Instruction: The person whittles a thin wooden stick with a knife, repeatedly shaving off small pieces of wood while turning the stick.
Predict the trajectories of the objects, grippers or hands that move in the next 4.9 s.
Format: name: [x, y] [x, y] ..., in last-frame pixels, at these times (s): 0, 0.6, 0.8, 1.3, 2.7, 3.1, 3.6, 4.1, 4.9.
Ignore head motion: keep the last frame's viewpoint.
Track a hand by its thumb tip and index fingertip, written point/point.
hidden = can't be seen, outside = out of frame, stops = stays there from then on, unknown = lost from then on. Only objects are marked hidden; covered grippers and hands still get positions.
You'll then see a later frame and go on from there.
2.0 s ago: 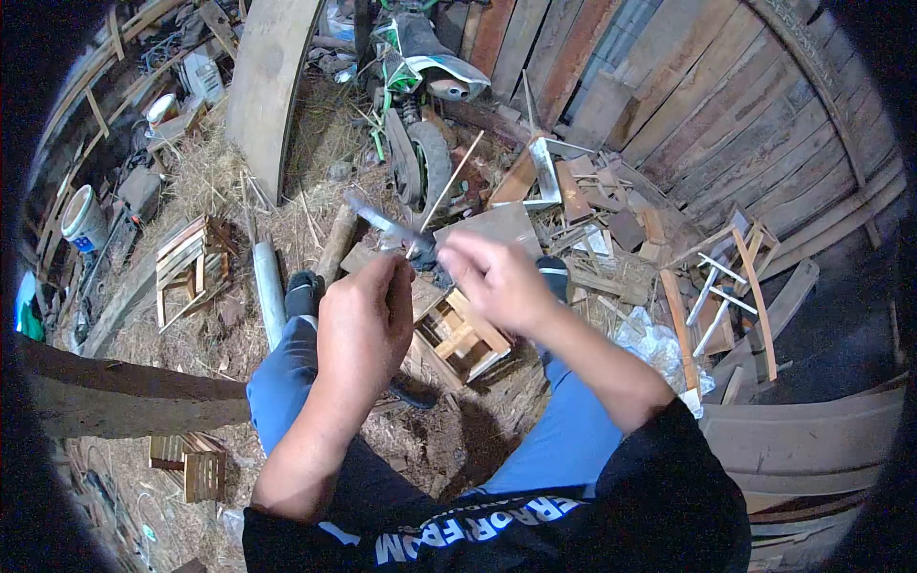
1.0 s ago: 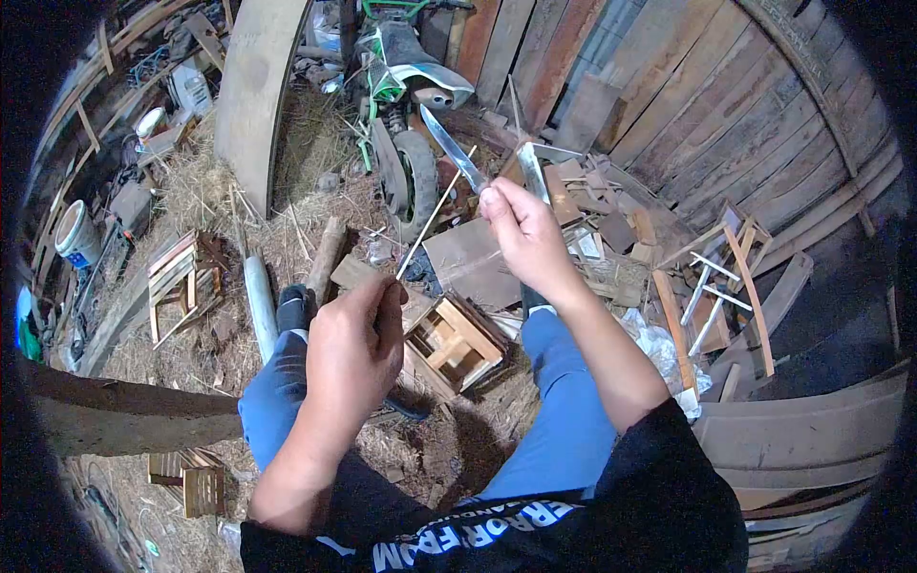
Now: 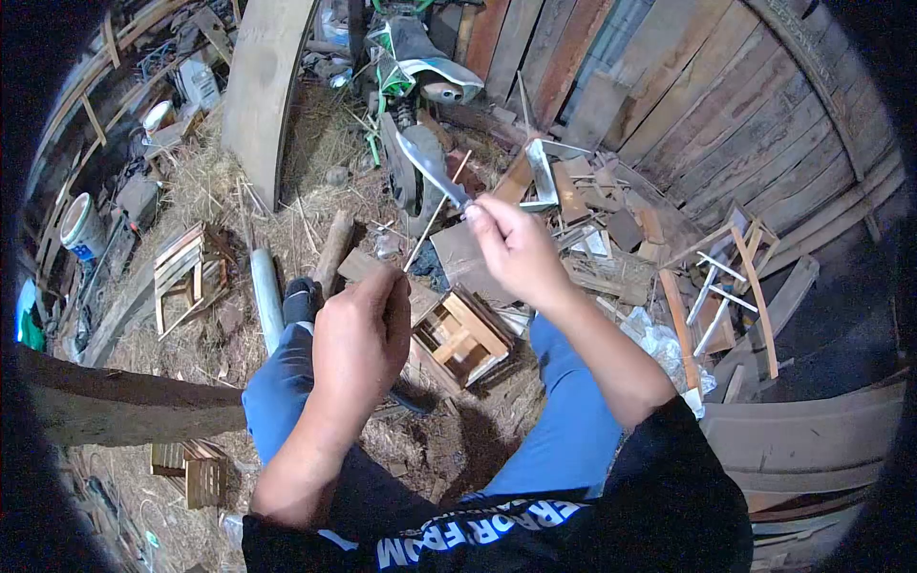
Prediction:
thin wooden stick: [437, 211] [437, 210] [435, 211] [430, 214] [392, 227] [349, 181] [310, 254] [357, 252] [313, 276]
knife with dark handle: [453, 192] [409, 238] [432, 208] [435, 202] [424, 209] [458, 177] [386, 251] [483, 253] [426, 221]
left hand: [398, 292]/[394, 290] [397, 288]/[393, 286] [398, 290]/[395, 289] [394, 289]/[390, 288] [363, 295]/[364, 301] [331, 277]/[342, 279] [296, 248]/[297, 240] [331, 239]/[316, 224] [276, 288]/[240, 285]
right hand: [466, 216]/[471, 227] [443, 256]/[447, 262] [454, 233]/[461, 244] [445, 235]/[455, 246] [431, 232]/[435, 227] [458, 197]/[452, 211] [379, 301]/[386, 295] [484, 298]/[496, 293] [425, 264]/[442, 261]

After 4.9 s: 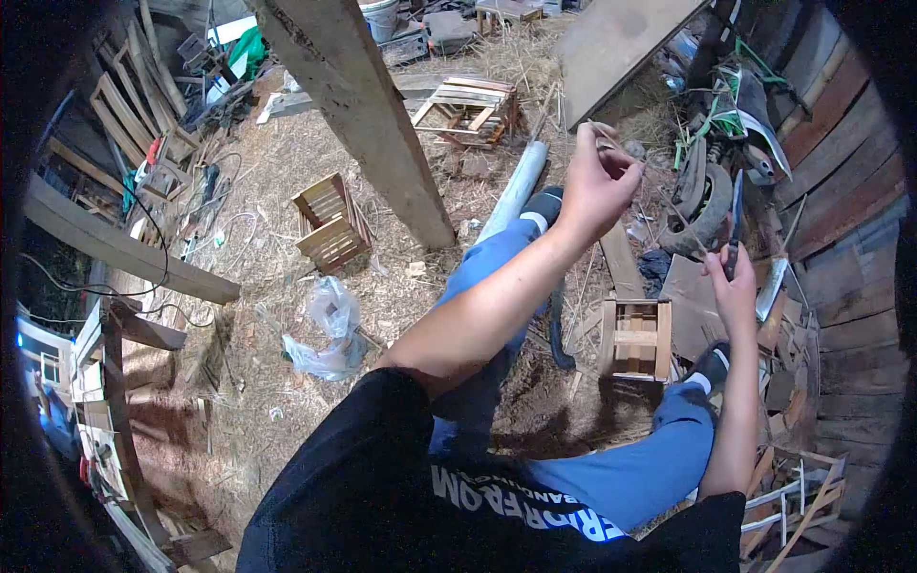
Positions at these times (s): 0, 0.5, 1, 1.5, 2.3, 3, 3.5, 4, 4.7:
thin wooden stick: [655, 188] [633, 173] [660, 212] [745, 166] [781, 189] [779, 191] [783, 196] [783, 208] [786, 217]
knife with dark handle: [735, 229] [696, 189] [711, 195] [735, 219] [735, 226] [720, 226] [722, 233] stops
left hand: [642, 167]/[615, 139] [605, 138]/[605, 145] [628, 207]/[633, 196] [690, 212]/[682, 216] [728, 235]/[718, 239] [711, 224]/[709, 224] [716, 232]/[712, 242] [716, 239]/[713, 241] [722, 250]/[716, 253]
right hand: [712, 255]/[722, 264] [668, 216]/[678, 224] [684, 222]/[698, 227] [733, 232]/[729, 231] [737, 247]/[738, 244] [723, 243]/[724, 244] [724, 249]/[726, 250] [725, 250]/[726, 256] [727, 253]/[734, 265]

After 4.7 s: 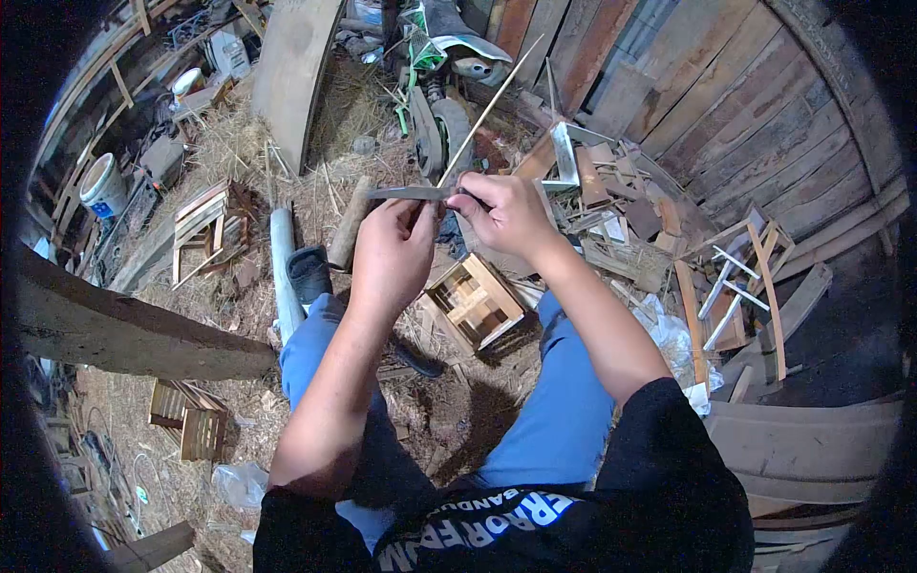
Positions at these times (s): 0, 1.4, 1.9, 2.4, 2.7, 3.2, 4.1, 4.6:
thin wooden stick: [487, 112] [496, 120] [482, 145] [491, 163] [500, 163] [496, 153] [495, 128] [470, 129]
knife with dark handle: [434, 193] [447, 204] [479, 173] [516, 148] [524, 150] [489, 163] [457, 203] [437, 207]
left hand: [437, 206]/[438, 210] [441, 215]/[443, 223] [433, 222]/[435, 235] [441, 236]/[443, 246] [444, 238]/[446, 240] [445, 228]/[453, 243] [442, 215]/[449, 232] [431, 211]/[437, 227]
right hand: [447, 202]/[468, 202] [469, 196]/[487, 198] [481, 180]/[501, 183] [516, 157]/[527, 166] [534, 158]/[539, 166] [498, 175]/[507, 184] [477, 204]/[493, 206] [455, 203]/[475, 207]

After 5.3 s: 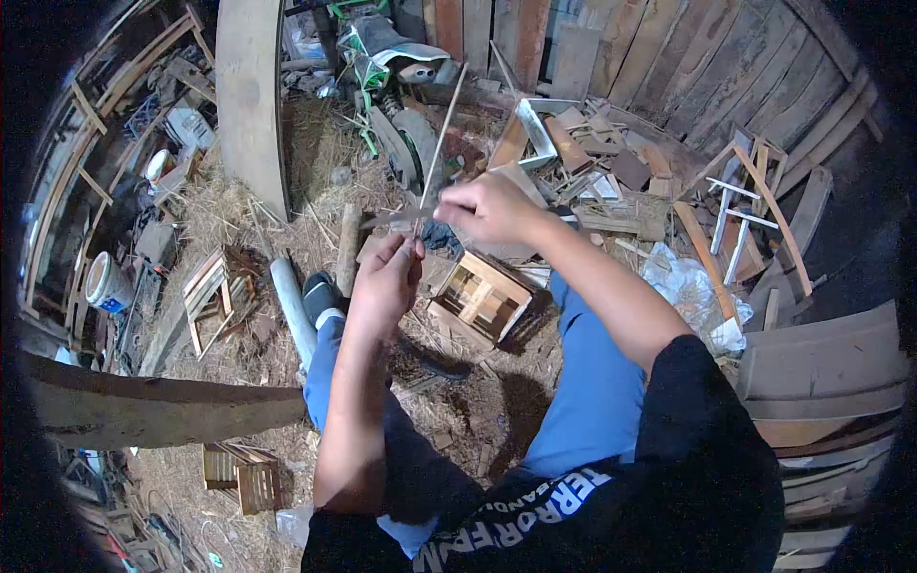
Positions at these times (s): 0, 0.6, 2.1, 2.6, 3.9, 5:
thin wooden stick: [440, 146] [462, 151] [417, 152] [443, 179] [432, 158] [402, 195]
knife with dark handle: [421, 213] [454, 170] [407, 218] [456, 156] [418, 218] [413, 183]
left hand: [414, 239]/[422, 255] [421, 249]/[430, 262] [397, 245]/[400, 251] [412, 262]/[415, 271] [419, 227]/[428, 237] [394, 257]/[401, 269]
right hand: [438, 214]/[459, 211] [439, 181]/[440, 195] [425, 203]/[441, 209] [459, 157]/[459, 182] [426, 222]/[457, 221] [420, 191]/[445, 196]

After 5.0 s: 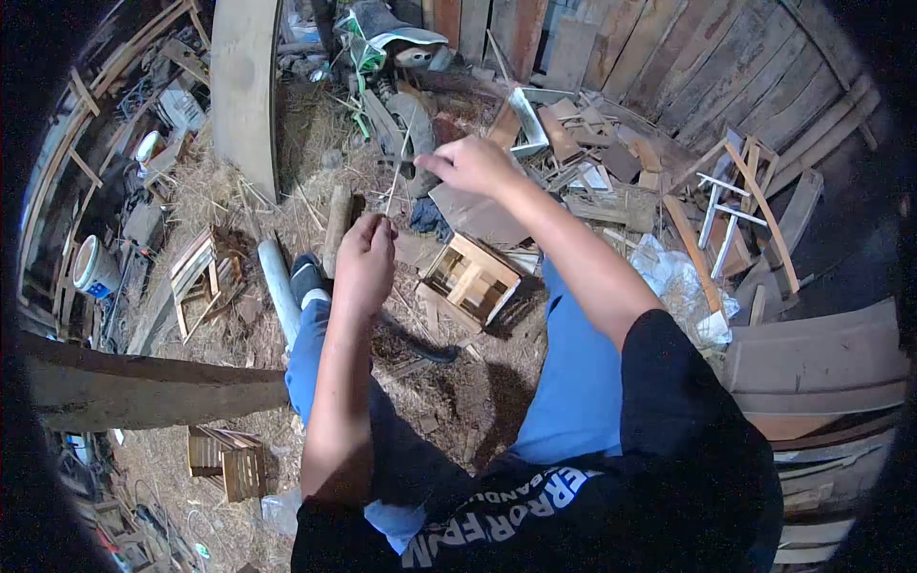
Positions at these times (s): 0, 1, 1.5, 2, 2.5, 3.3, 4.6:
thin wooden stick: [398, 168] [421, 163] [419, 140] [430, 139] [440, 152] [451, 159] [473, 138]
knife with dark handle: [408, 159] [431, 144] [403, 188] [413, 174] [423, 167] [489, 102] [517, 95]
left hand: [388, 229]/[395, 241] [398, 239]/[398, 242] [393, 222]/[392, 227] [401, 222]/[401, 225] [406, 230]/[405, 230] [411, 239]/[409, 238] [437, 215]/[438, 219]
right hand: [415, 166]/[439, 173] [432, 156]/[454, 170] [411, 191]/[447, 189] [425, 169]/[451, 169] [436, 172]/[462, 173] [497, 102]/[483, 142] [490, 113]/[480, 123]

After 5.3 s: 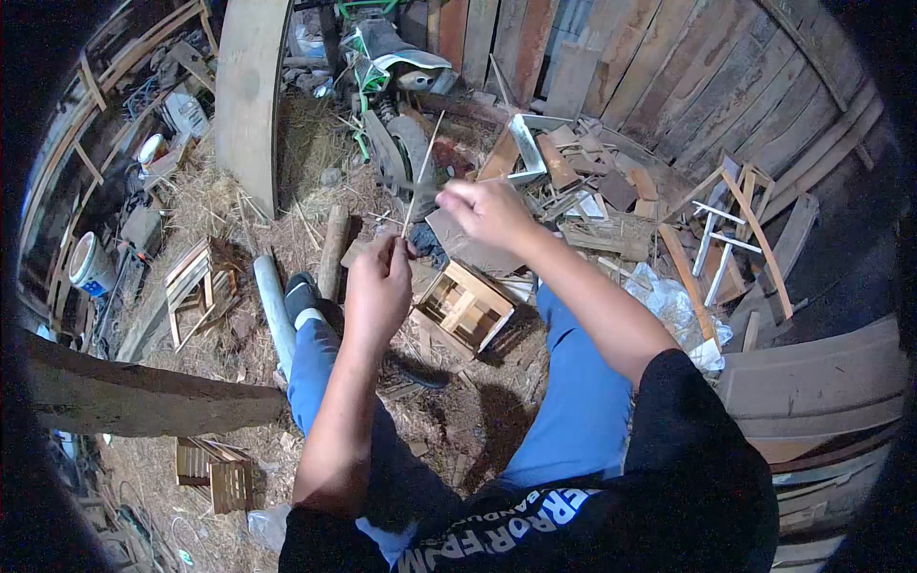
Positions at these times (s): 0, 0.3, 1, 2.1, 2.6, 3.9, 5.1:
thin wooden stick: [423, 172] [414, 168] [418, 186] [423, 184] [446, 194] [443, 190] [426, 195]
knife with dark handle: [428, 191] [404, 215] [435, 172] [436, 195] [491, 149] [455, 162] [440, 168]
left hand: [403, 244]/[407, 259] [392, 242]/[399, 258] [393, 254]/[399, 273] [399, 251]/[405, 271] [410, 274]/[418, 290] [421, 272]/[425, 279] [405, 264]/[414, 277]
right hand: [437, 209]/[455, 213] [415, 222]/[441, 223] [442, 188]/[447, 190] [438, 197]/[457, 202] [492, 144]/[493, 163] [453, 181]/[469, 189] [449, 178]/[469, 194]

